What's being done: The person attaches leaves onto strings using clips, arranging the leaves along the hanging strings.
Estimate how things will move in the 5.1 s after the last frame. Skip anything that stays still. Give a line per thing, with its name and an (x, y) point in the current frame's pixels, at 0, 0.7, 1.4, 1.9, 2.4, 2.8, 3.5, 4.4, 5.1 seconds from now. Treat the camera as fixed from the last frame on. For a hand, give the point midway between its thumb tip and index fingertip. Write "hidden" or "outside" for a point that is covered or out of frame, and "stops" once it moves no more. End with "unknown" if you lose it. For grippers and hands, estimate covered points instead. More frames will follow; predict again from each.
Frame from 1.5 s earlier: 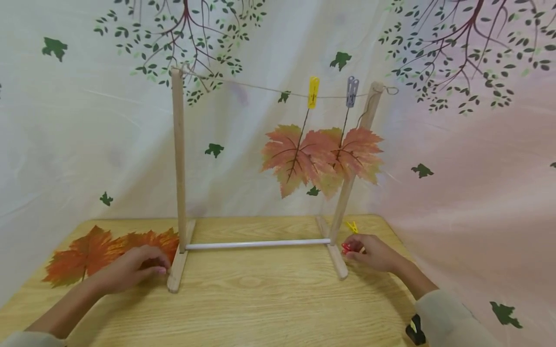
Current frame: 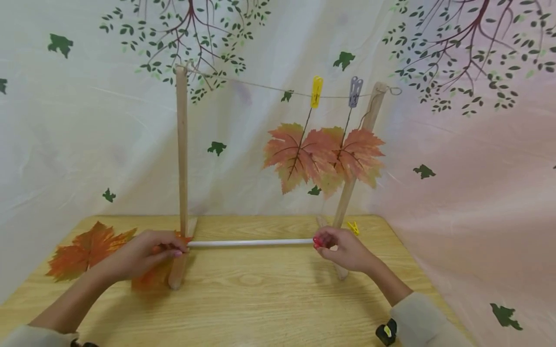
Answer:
orange maple leaf: (159, 266) (191, 267) (213, 249) (232, 218) (242, 203) (248, 192) (257, 172) (259, 160) (262, 158)
red clothespin: (318, 242) (299, 231) (284, 213) (275, 198) (274, 165) (283, 138) (290, 90) (283, 64) (280, 74)
left hand: (185, 256) (213, 238) (233, 213) (241, 189) (251, 168) (258, 155) (269, 130) (271, 117) (272, 115)
right hand: (317, 247) (297, 234) (283, 214) (274, 198) (273, 163) (282, 135) (290, 83) (285, 54) (281, 66)

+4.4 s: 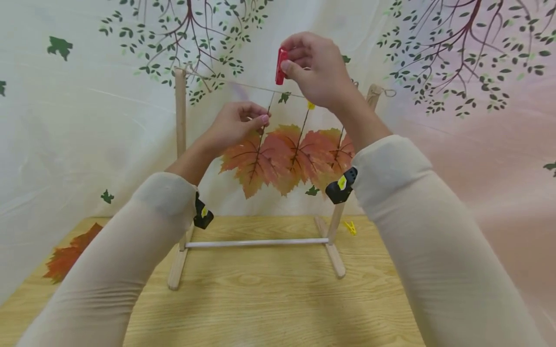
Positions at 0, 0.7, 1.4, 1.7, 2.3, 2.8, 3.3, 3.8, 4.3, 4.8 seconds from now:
red clothespin: (281, 67) (277, 76) (275, 85) (274, 87) (272, 88) stops
left hand: (269, 119) (270, 117) (272, 112) (273, 110) (272, 110) (270, 110) (259, 113) (241, 118) (212, 145) (163, 171)
right hand: (282, 57) (278, 69) (276, 76) (274, 78) (273, 77) (274, 75) (287, 66) (342, 60) (393, 88) (398, 146)

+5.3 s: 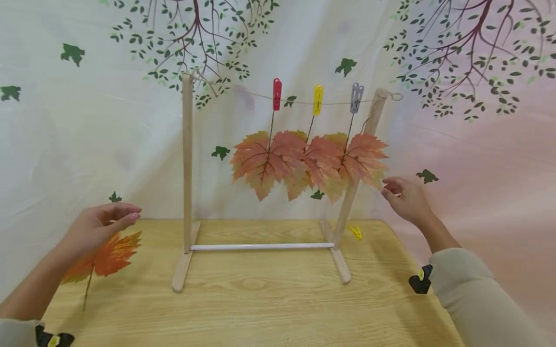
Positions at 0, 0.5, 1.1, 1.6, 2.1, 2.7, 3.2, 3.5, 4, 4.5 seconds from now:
orange maple leaf: (105, 256) (105, 256) (104, 249) (109, 248) (116, 244) (124, 239) (128, 238) (131, 236) (133, 233) (140, 233)
yellow clothespin: (356, 232) (356, 232) (357, 231) (356, 235) (357, 241) (361, 257) (360, 251) (359, 248) stops
left hand: (139, 215) (119, 245) (100, 282) (106, 285) (120, 278) (135, 271) (134, 271) (141, 268) (143, 267) (150, 258)
right hand: (383, 185) (368, 214) (353, 230) (350, 234) (351, 241) (355, 258) (353, 253) stops

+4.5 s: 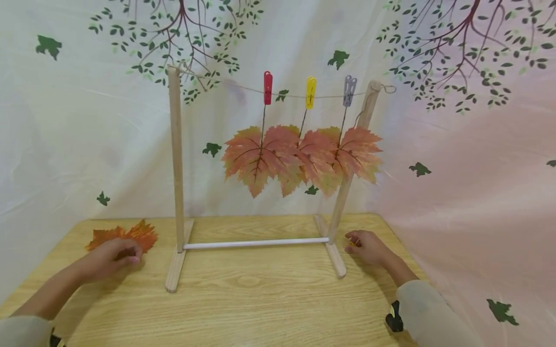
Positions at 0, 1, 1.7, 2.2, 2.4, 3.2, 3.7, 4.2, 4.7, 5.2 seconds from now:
orange maple leaf: (124, 238) (119, 226) (151, 234) (167, 231) (167, 236) (186, 238) (195, 222) (202, 198) (209, 182) (216, 167)
yellow clothespin: (353, 242) (359, 244) (345, 252) (332, 251) (325, 246) (301, 234) (286, 222) (273, 200) (266, 176) (258, 132)
left hand: (141, 260) (137, 248) (145, 244) (160, 238) (169, 236) (202, 218) (210, 195) (214, 161) (218, 136) (222, 117)
right hand: (346, 243) (354, 239) (342, 245) (327, 246) (320, 242) (298, 230) (283, 219) (271, 196) (265, 171) (254, 124)

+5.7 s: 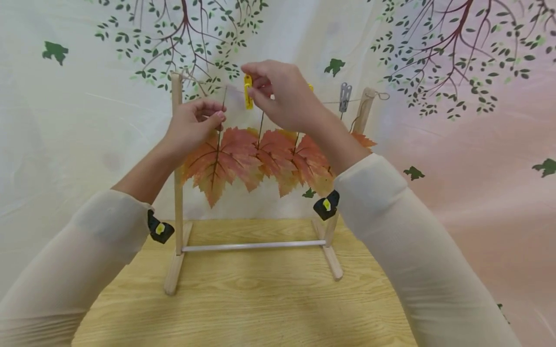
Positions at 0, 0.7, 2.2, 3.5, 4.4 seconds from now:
yellow clothespin: (248, 93) (227, 73) (231, 81) (230, 88) (229, 88)
right hand: (247, 81) (224, 61) (230, 66) stops

